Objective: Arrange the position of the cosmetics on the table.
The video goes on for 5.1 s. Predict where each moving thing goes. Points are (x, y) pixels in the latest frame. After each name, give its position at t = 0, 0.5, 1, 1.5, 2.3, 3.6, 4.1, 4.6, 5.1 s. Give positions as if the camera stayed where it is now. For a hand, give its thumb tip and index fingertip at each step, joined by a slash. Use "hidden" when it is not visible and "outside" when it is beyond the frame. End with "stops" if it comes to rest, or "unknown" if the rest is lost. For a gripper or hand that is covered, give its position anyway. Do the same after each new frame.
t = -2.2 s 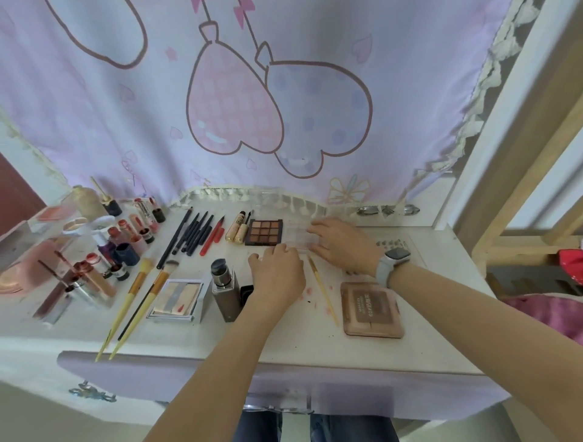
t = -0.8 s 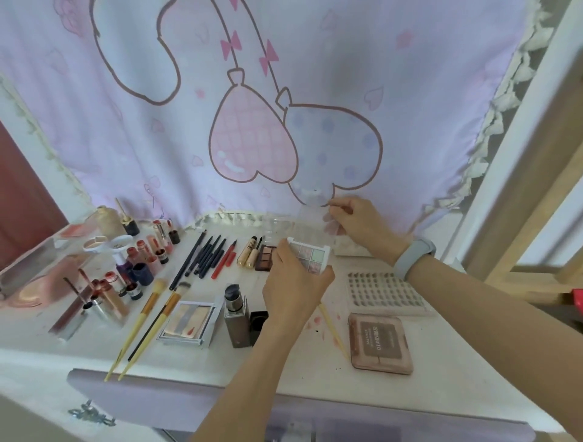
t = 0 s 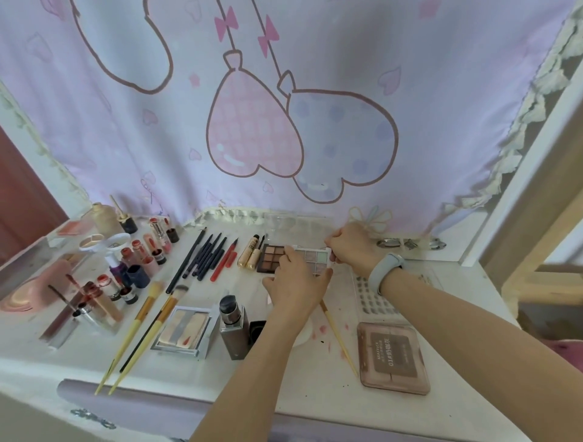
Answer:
white eyeshadow palette with clear lid: (314, 261) (324, 273) (319, 272) stops
thin yellow makeup brush: (336, 333) (336, 333) (336, 333) (336, 333) (331, 324) (186, 379) (114, 357) (132, 339) (137, 346)
white squeeze bottle: (303, 332) (303, 332) (303, 332) (303, 332) (303, 332) (303, 332) (303, 332) (303, 332) (292, 322)
left hand: (328, 265)/(287, 245) (314, 269)/(304, 253) (314, 273)/(307, 266) (306, 274)/(301, 256) (315, 360)/(321, 338) (167, 428)/(189, 427) (90, 377)/(103, 386) (111, 356)/(110, 341) (246, 407)/(250, 385)
right hand: (331, 242)/(327, 249) (339, 249)/(338, 257) (335, 250)/(315, 228) (339, 247)/(322, 232) (325, 307)/(336, 303) (202, 412)/(185, 398) (236, 396)/(213, 398) (290, 394)/(290, 367) (296, 319)/(302, 303)

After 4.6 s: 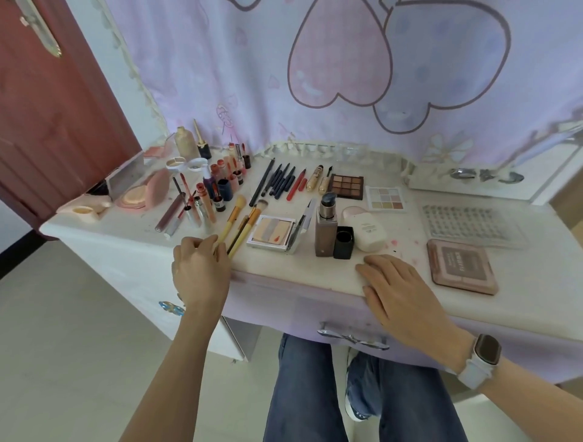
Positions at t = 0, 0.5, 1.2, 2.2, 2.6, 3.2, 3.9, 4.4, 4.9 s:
white squeeze bottle: (368, 232) (368, 233) (387, 225) (410, 277) (392, 155) (361, 108) (328, 138) (323, 182) (327, 184)
white bottle cap with clear loop: (355, 215) (355, 215) (370, 206) (445, 260) (432, 143) (393, 99) (404, 103) (349, 198) (344, 202)
left hand: (216, 245)/(212, 235) (333, 288)/(333, 275) (337, 288)/(336, 275) (424, 281)/(403, 276) (398, 122)/(395, 155) (357, 92)/(364, 124) (326, 139)/(326, 140) (320, 194)/(310, 183) (330, 202)/(324, 177)
right hand: (369, 283)/(365, 268) (372, 230)/(376, 219) (378, 220)/(387, 202) (429, 259)/(427, 270) (419, 148)/(410, 134) (403, 110)/(391, 94) (390, 119)/(397, 86) (354, 201)/(347, 186) (349, 199)/(340, 182)

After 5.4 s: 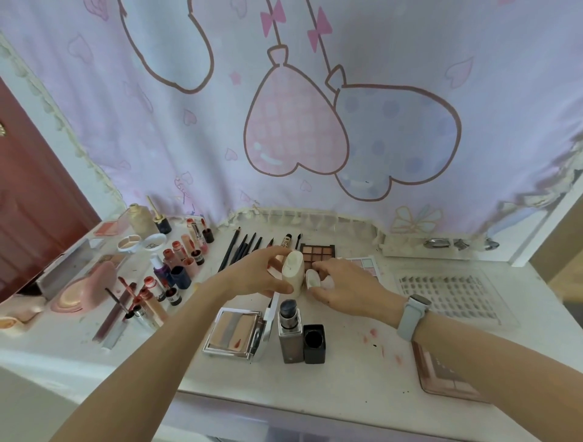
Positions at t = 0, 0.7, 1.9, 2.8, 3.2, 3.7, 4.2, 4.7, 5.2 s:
white bottle cap with clear loop: (314, 280) (315, 293) (313, 288) stops
pink-brown contour palette: (448, 372) (448, 372) (456, 377) (451, 381) (419, 375) (403, 359) (411, 364) (396, 344) (382, 342)
left hand: (293, 289)/(298, 253) (292, 290)/(297, 254) (403, 351)/(412, 322) (404, 377)/(407, 366) (373, 344)/(392, 340) (400, 334)/(405, 325) (387, 328)/(414, 348) (382, 351)/(368, 329) (395, 393)/(379, 349)
right hand: (308, 282)/(310, 277) (311, 305)/(306, 272) (431, 379)/(420, 338) (438, 411)/(425, 322) (430, 380)/(431, 320) (430, 373)/(406, 344) (441, 339)/(424, 335) (435, 287)/(421, 290) (396, 270)/(381, 273)

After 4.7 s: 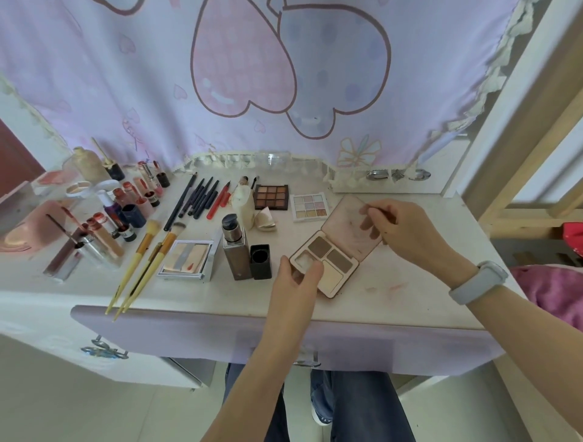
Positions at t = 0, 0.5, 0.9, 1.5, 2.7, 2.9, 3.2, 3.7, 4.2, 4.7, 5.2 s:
pink-brown contour palette: (332, 255) (323, 258) (316, 257) (314, 256) stops
clear false eyelash case: (389, 224) (389, 224) (389, 224) (390, 232) (416, 261) (412, 252) (424, 251) (427, 210) (424, 217) (414, 239) (391, 234)
left hand: (318, 260)/(310, 247) (329, 294)/(318, 261) (332, 305)/(331, 290) (327, 307)/(326, 284) (390, 264)/(379, 237) (394, 260)/(383, 229) (411, 248)/(398, 219) (446, 228)/(431, 188) (410, 208)/(396, 186) (382, 196)/(374, 179) (416, 253)/(381, 214)
right hand: (369, 208)/(357, 212) (339, 198)/(327, 203) (328, 201)/(316, 196) (392, 264)/(386, 234) (419, 290)/(424, 256) (433, 280)/(432, 255) (440, 257)/(428, 238) (453, 257)/(445, 225) (459, 215)/(445, 202) (485, 184)/(473, 191) (493, 206)/(483, 204)

